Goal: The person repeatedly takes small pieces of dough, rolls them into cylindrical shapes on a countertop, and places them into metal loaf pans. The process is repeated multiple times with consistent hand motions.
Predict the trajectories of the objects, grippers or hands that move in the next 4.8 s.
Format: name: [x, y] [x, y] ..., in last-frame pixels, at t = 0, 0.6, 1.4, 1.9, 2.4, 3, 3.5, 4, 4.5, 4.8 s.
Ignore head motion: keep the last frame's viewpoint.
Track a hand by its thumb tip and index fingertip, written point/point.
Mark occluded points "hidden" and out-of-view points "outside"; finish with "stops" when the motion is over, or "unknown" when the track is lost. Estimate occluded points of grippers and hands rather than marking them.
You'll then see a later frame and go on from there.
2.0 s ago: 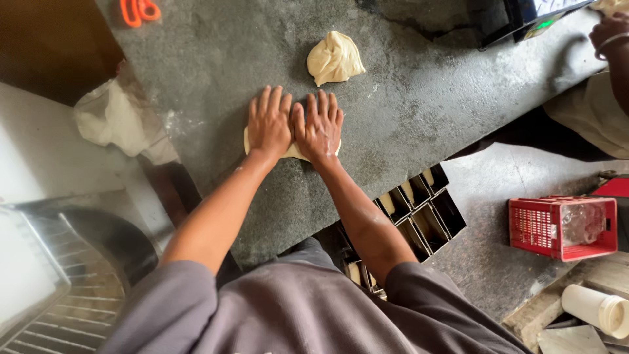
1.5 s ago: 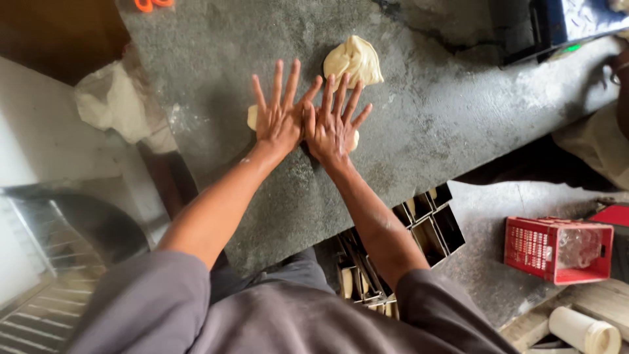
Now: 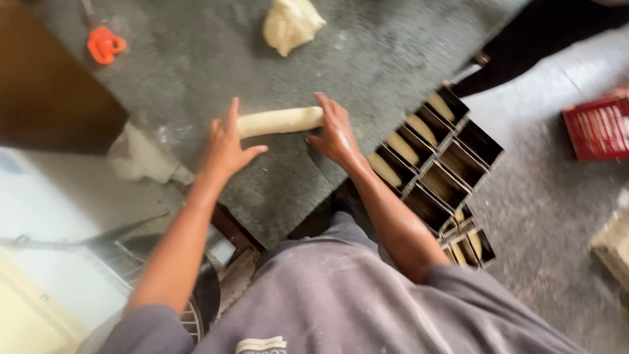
pale dough piece: [280, 121] [408, 233] [394, 218] stops
pale dough piece: [292, 24] [292, 24] [292, 24] [292, 24] [281, 67] [261, 163] [262, 133] [254, 115] [272, 165] [287, 154]
left hand: [263, 148]/[236, 100] [401, 245]/[397, 224] [400, 237]/[397, 226] [239, 201]/[233, 189] [220, 179]/[217, 171] [232, 143]/[255, 137] [227, 142]/[200, 129] [230, 147]/[208, 140] [224, 143]/[216, 144] [268, 105]/[256, 96]
right hand: [305, 136]/[318, 99] [440, 260]/[450, 244] [401, 258]/[415, 250] [309, 6]/outside [271, 62]/[278, 48] [280, 203]/[283, 152] [305, 56]/[267, 82] [264, 134]/[276, 119] [270, 130]/[286, 145] [259, 99]/[268, 83]

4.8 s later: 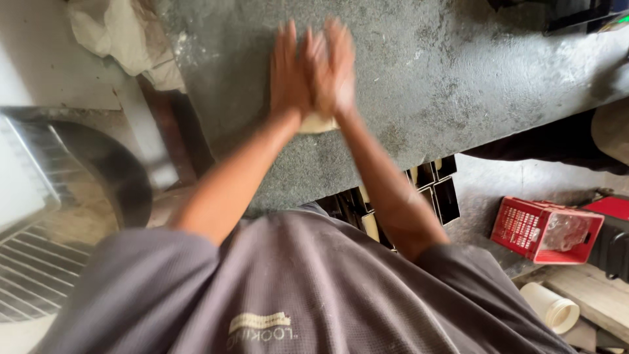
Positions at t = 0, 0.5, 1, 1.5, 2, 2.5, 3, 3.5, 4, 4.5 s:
pale dough piece: [316, 116] [303, 77] [307, 86] [297, 53] [292, 99] [300, 94] [310, 74] [289, 94] [299, 51] [294, 83]
left hand: [318, 53]/[308, 35] [315, 23]/outside [262, 75]/[248, 64] [313, 64]/[302, 56] [305, 59]/[296, 57] [302, 122]/[300, 108] [309, 28]/[299, 23] [307, 58]/[300, 18] [315, 46]/[322, 7] [300, 62]/[296, 43]
right hand: [315, 41]/[327, 28] [313, 36]/[336, 23] [366, 79]/[368, 70] [305, 67]/[319, 38] [307, 47]/[317, 35] [299, 116]/[308, 100] [358, 17]/[346, 11] [298, 42]/[320, 18] [300, 39]/[331, 4] [297, 69]/[309, 45]

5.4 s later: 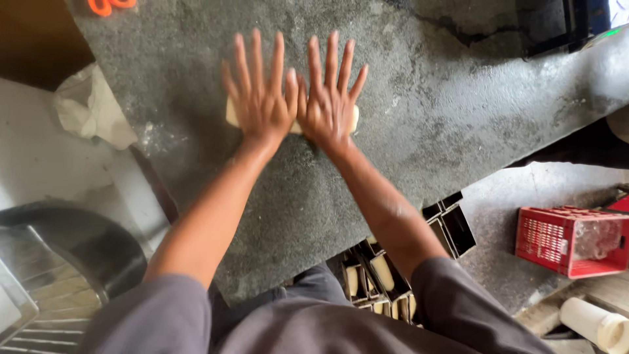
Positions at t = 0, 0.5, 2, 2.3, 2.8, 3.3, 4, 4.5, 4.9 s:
pale dough piece: [292, 117] [293, 97] [419, 250] stops
left hand: [289, 72]/[276, 38] [292, 89]/[287, 57] [403, 263]/[397, 236] [412, 267]/[410, 247] [271, 198]/[260, 172] [281, 219]/[272, 190] [299, 218]/[292, 186] [306, 205]/[298, 173] [305, 202]/[298, 170]
right hand: [300, 79]/[318, 44] [302, 86]/[310, 52] [411, 286]/[431, 287] [381, 291]/[393, 290] [542, 246]/[513, 198] [306, 227]/[333, 178] [326, 221]/[351, 174] [332, 202]/[355, 165] [330, 205]/[352, 169]

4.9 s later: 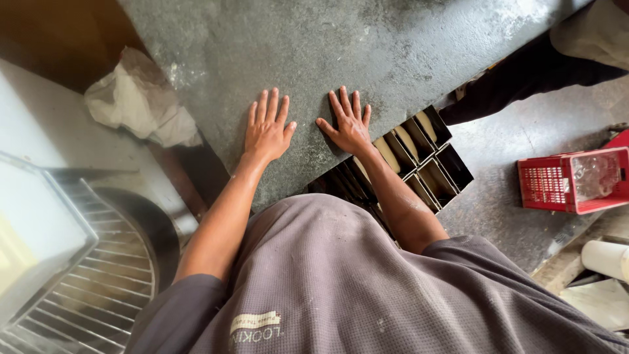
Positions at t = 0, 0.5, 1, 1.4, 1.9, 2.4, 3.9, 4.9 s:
pale dough piece: hidden hidden hidden hidden [389, 41] [381, 39] [253, 58] [292, 71]
left hand: [294, 123]/[285, 95] [293, 124]/[283, 98] [292, 125]/[282, 99] [291, 124]/[281, 99] [291, 124]/[280, 98] [292, 122]/[278, 97] [255, 37]/[243, 55] [302, 69]/[288, 61]
right hand: [316, 122]/[332, 92] [332, 113]/[345, 84] [337, 105]/[355, 81] [336, 106]/[354, 83] [373, 75]/[388, 63] [383, 20]/[390, 18] [265, 75]/[282, 16] [315, 20]/[284, 45]

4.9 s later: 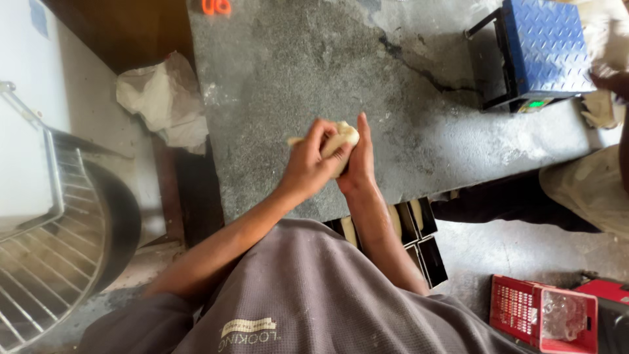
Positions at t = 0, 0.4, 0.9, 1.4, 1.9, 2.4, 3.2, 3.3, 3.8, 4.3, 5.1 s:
pale dough piece: [334, 145] [302, 145] [332, 118] outside outside [293, 113] [296, 165] [303, 170] [300, 188] [307, 159] [316, 172]
left hand: [346, 146]/[335, 136] [290, 131]/[298, 135] [345, 119]/[322, 110] [274, 135]/[256, 124] [272, 133]/[254, 123] [266, 137]/[246, 124] [271, 112]/[269, 113] [301, 120]/[294, 114] [312, 156]/[306, 132] [285, 159]/[277, 153] [321, 143]/[308, 147]
right hand: [365, 114]/[331, 123] [312, 129]/[308, 129] [348, 107]/[330, 108] outside outside [302, 103]/[303, 94] [307, 113]/[299, 144] [314, 99]/[308, 116] [305, 150]/[320, 131] [332, 164]/[341, 160] [361, 130]/[360, 119]

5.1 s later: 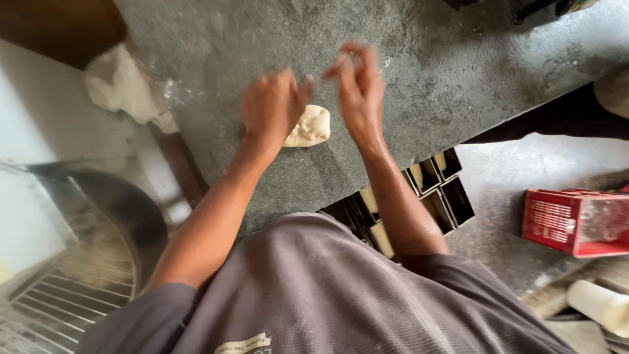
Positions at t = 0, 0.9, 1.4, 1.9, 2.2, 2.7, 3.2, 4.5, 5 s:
pale dough piece: [306, 126] [298, 132] [291, 95] [300, 93] [296, 101] [288, 78] [295, 59] [348, 202] [461, 286]
left hand: [304, 90]/[291, 97] [304, 154]/[303, 146] [300, 109]/[296, 100] [305, 49]/[295, 15] [302, 71]/[293, 45] [293, 70]/[295, 42] [293, 19]/outside [320, 188]/[320, 168] [433, 278]/[441, 263]
right hand: [347, 67]/[345, 50] [300, 144]/[303, 138] [284, 99]/[295, 95] [312, 46]/[326, 24] [296, 69]/[316, 42] [284, 62]/[308, 34] [299, 21]/outside [380, 227]/[386, 206] [458, 301]/[480, 303]

